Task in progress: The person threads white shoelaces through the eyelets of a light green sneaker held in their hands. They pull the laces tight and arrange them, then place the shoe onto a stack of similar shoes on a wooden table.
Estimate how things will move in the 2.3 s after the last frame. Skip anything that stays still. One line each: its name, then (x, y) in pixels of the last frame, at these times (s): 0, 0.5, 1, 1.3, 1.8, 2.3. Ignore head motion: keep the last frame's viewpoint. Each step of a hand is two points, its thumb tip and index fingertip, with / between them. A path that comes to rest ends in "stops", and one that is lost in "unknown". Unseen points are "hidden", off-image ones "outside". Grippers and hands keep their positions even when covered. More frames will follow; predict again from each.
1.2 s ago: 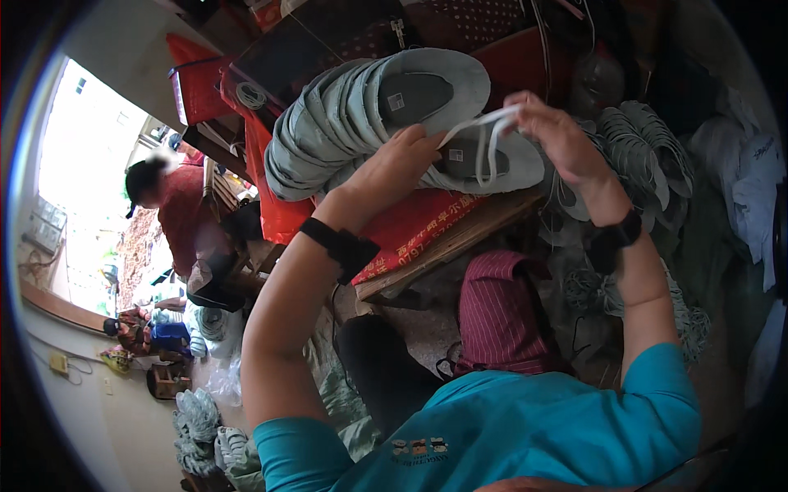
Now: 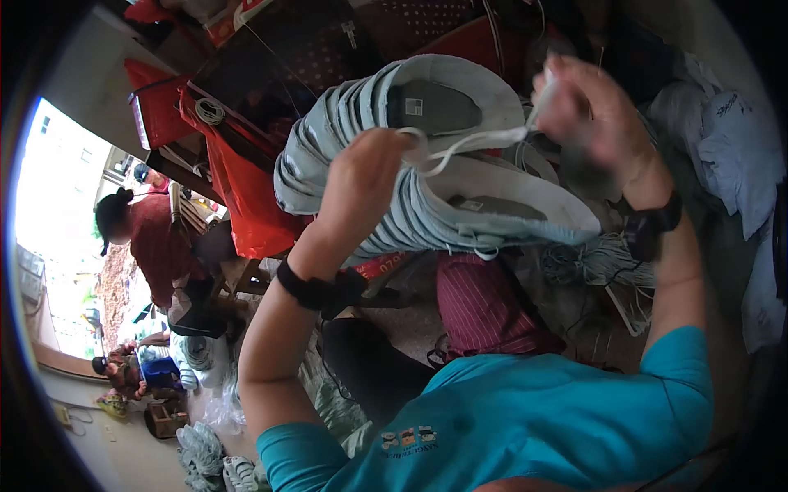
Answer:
white shoelace: (465, 140) (384, 124) (404, 126) (405, 130) (399, 151) (402, 153)
left hand: (391, 149)/(400, 151) (426, 140)/(438, 145) (415, 138)/(425, 159) (415, 147)/(429, 163) (389, 137)/(412, 131) (397, 143)/(416, 145)
right hand: (550, 74)/(559, 112) (428, 49)/(412, 50) (422, 136)/(416, 131) (424, 133)/(416, 128) (449, 180)/(436, 178) (450, 174)/(438, 174)

